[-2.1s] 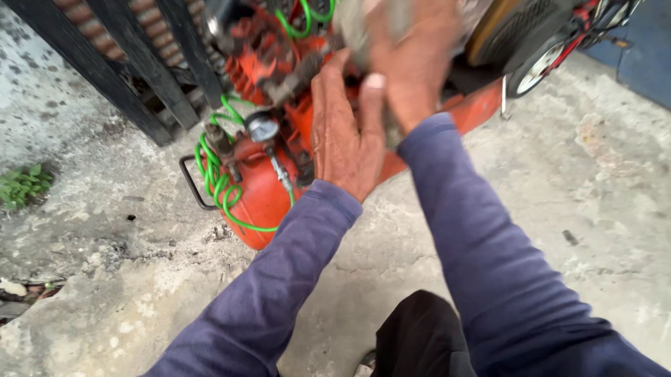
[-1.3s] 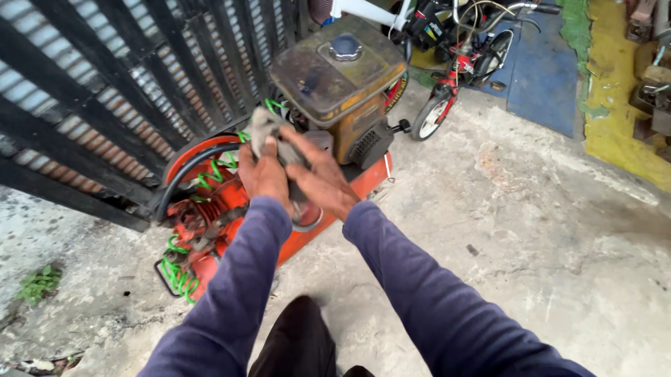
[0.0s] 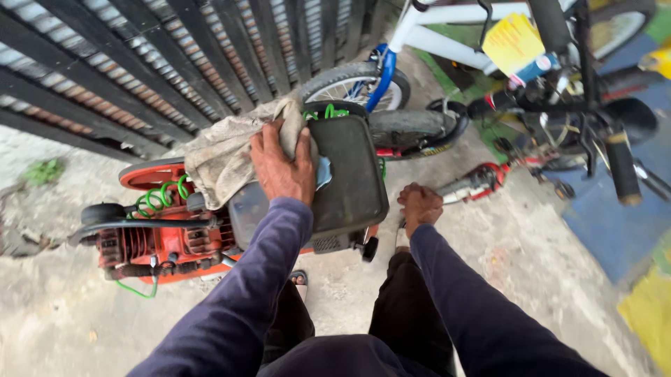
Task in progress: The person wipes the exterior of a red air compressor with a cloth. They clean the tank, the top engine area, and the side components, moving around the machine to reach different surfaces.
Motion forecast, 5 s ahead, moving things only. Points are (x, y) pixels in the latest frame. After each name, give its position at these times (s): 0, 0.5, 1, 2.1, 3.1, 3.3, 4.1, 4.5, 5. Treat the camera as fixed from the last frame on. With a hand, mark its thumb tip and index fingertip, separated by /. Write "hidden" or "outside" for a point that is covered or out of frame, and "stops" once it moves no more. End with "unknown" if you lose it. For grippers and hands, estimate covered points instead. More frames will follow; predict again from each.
grey-beige cloth rag: (239, 149) (244, 141) (230, 137) (228, 143) (226, 155) (257, 182) (232, 197) (239, 203) (187, 300)
left hand: (303, 134)/(281, 122) (304, 138)/(280, 121) (291, 143)/(269, 123) (284, 158)/(259, 139) (266, 148)/(248, 144) (258, 163)/(257, 154) (253, 297)/(243, 289) (218, 345)/(214, 336) (162, 347)/(159, 318)
right hand: (412, 186)/(406, 188) (379, 189)/(381, 195) (367, 189)/(369, 200) (361, 182)/(362, 192) (309, 140)/(303, 135) (278, 150)/(260, 159) (253, 251)/(235, 213) (247, 254)/(239, 223) (189, 290)/(224, 263)

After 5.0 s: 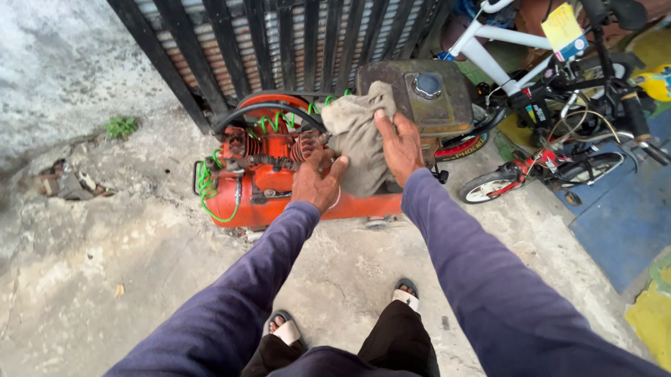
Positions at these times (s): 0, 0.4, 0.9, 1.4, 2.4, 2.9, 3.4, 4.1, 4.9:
grey-beige cloth rag: (360, 136) (356, 181) (340, 239) (312, 288) (328, 186) (323, 193) (322, 191) (321, 193) (317, 175)
left hand: (344, 160)/(330, 152) (346, 167)/(329, 169) (339, 201)/(320, 211) (312, 262)/(298, 266) (312, 181)/(310, 169) unknown
right hand: (379, 113)/(387, 115) (387, 163)/(373, 155) (361, 213)/(355, 213) (337, 271)/(331, 275) (332, 178)/(337, 169) (333, 162)/(331, 155) (331, 144)/(328, 139) (323, 170)/(327, 159) (318, 124)/(317, 120)

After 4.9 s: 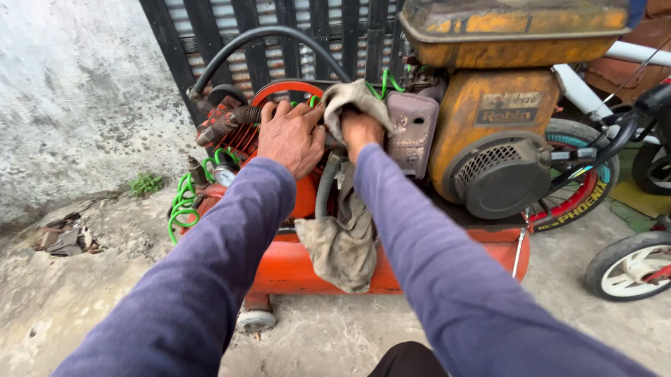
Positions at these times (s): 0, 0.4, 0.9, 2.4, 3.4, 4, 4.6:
grey-beige cloth rag: (348, 194) (349, 198) (355, 189) (373, 201) (342, 254) (345, 255) (434, 261)
left hand: (321, 126)/(324, 109) (321, 128)/(326, 105) (323, 128)/(328, 107) (323, 125)/(325, 111) (329, 128)/(327, 114) (332, 128)/(329, 114) (336, 125)/(333, 109)
right hand: (349, 107)/(348, 109) (358, 116)/(367, 113) (350, 133)/(352, 119) (362, 168)/(374, 154) (327, 193)/(332, 181) (347, 202)/(352, 192) (448, 235)/(458, 233)

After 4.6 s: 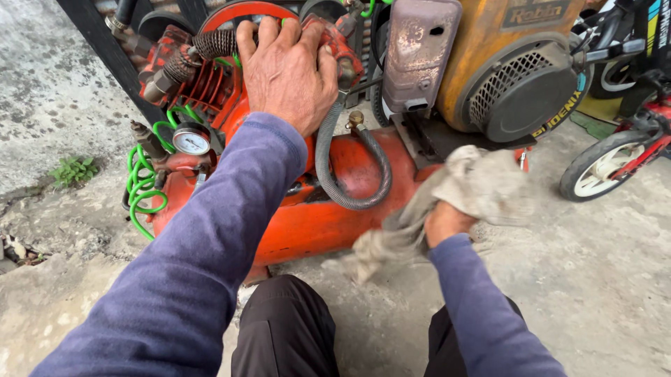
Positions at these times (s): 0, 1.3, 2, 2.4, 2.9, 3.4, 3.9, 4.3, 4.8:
grey-beige cloth rag: (440, 204) (392, 201) (398, 204) (390, 212) (389, 216) (411, 225) (402, 198) (393, 190) (402, 195)
left hand: (327, 50)/(317, 28) (326, 51)/(318, 29) (306, 202)/(283, 170) (305, 178)/(269, 138) (302, 156)/(258, 119) stops
right hand: (454, 174)/(462, 170) (371, 181)/(373, 166) (369, 208)/(368, 190) (350, 213)/(347, 194) (372, 214)/(371, 195) (400, 218)/(399, 199) (388, 145)/(386, 137) (371, 136)/(370, 134) (366, 124)/(365, 125)

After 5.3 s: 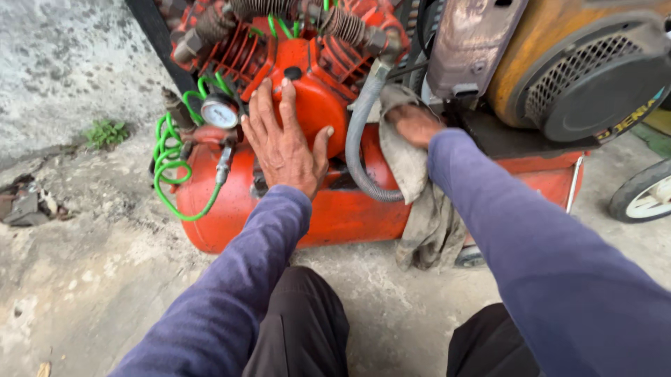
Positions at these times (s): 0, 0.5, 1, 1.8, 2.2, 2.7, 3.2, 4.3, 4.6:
grey-beige cloth rag: (419, 186) (421, 187) (419, 181) (426, 190) (458, 215) (507, 211) (469, 213) (514, 210) (455, 213)
right hand: (389, 115)/(394, 107) (396, 103)/(413, 114) (428, 130)/(425, 137) (405, 221)/(416, 199) (429, 210)/(446, 202) (488, 190)/(495, 192) (443, 202)/(441, 208) (481, 191)/(497, 188) (404, 210)/(419, 198)

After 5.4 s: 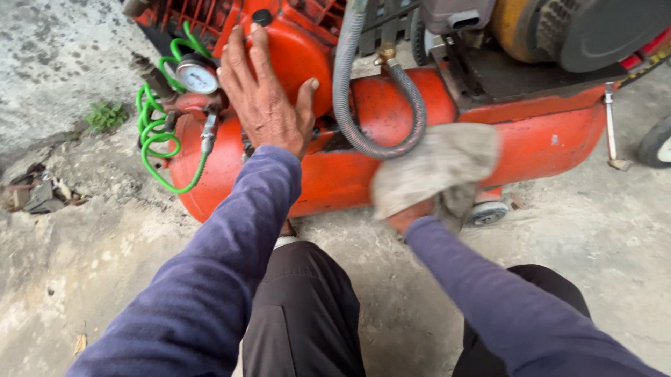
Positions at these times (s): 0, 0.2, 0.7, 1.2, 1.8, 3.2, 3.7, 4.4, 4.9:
grey-beige cloth rag: (438, 173) (378, 184) (373, 176) (335, 176) (381, 156) (323, 194) (424, 187) (515, 177) (524, 160)
right hand: (388, 183)/(392, 168) (355, 191)/(358, 175) (326, 195)/(328, 175) (293, 201)/(291, 181) (359, 168)/(361, 151) (300, 190)/(294, 186) (428, 161)/(426, 150) (533, 138)/(548, 163) (520, 132)/(540, 137)

